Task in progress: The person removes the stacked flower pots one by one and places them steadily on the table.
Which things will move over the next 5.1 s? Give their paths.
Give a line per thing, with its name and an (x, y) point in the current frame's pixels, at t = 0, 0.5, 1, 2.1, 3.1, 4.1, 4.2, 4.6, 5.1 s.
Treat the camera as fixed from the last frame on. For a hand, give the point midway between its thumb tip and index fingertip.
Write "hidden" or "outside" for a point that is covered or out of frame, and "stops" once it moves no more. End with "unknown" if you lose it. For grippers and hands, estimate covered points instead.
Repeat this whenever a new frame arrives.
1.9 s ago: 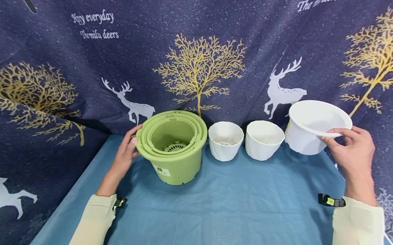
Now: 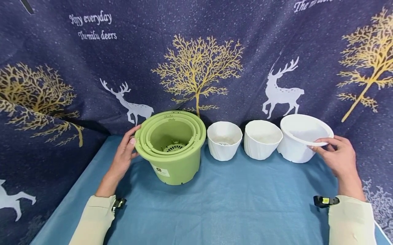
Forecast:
right hand: (316, 146) (316, 147) (314, 146) (320, 133) (311, 128) (296, 129) (294, 129) (290, 131) (281, 133)

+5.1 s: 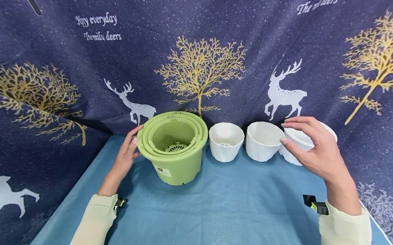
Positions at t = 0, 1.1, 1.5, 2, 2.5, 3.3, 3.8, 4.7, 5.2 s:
right hand: (283, 134) (250, 139) (239, 138) (224, 140) (214, 142) (199, 142) (193, 142) (182, 147) (180, 149)

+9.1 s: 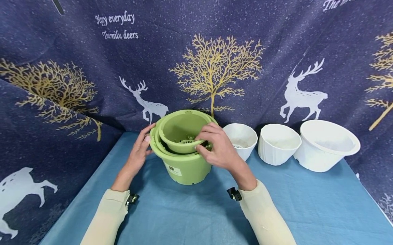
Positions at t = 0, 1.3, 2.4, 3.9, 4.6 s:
small green flower pot: (185, 133) (186, 130) (188, 126) (193, 120) (197, 119)
right hand: (194, 146) (193, 144) (195, 142) (201, 140) (206, 140)

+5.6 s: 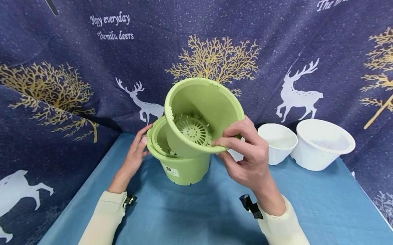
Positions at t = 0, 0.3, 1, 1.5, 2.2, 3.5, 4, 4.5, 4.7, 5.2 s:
small green flower pot: (200, 120) (205, 124) (220, 133) (229, 142) (239, 155) (240, 172) (238, 176) (236, 178) stops
right hand: (213, 147) (216, 152) (238, 161) (249, 173) (262, 185) (262, 197) (258, 198) (254, 199) (253, 198) (251, 199)

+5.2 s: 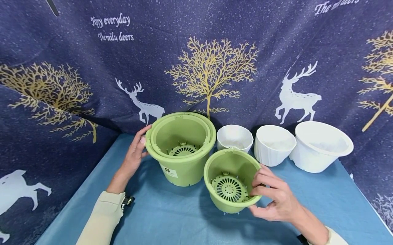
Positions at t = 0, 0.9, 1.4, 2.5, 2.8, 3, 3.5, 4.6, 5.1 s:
right hand: (249, 200) (249, 201) (245, 202) (246, 186) (241, 180) (237, 176) (230, 168) (207, 156) (199, 155)

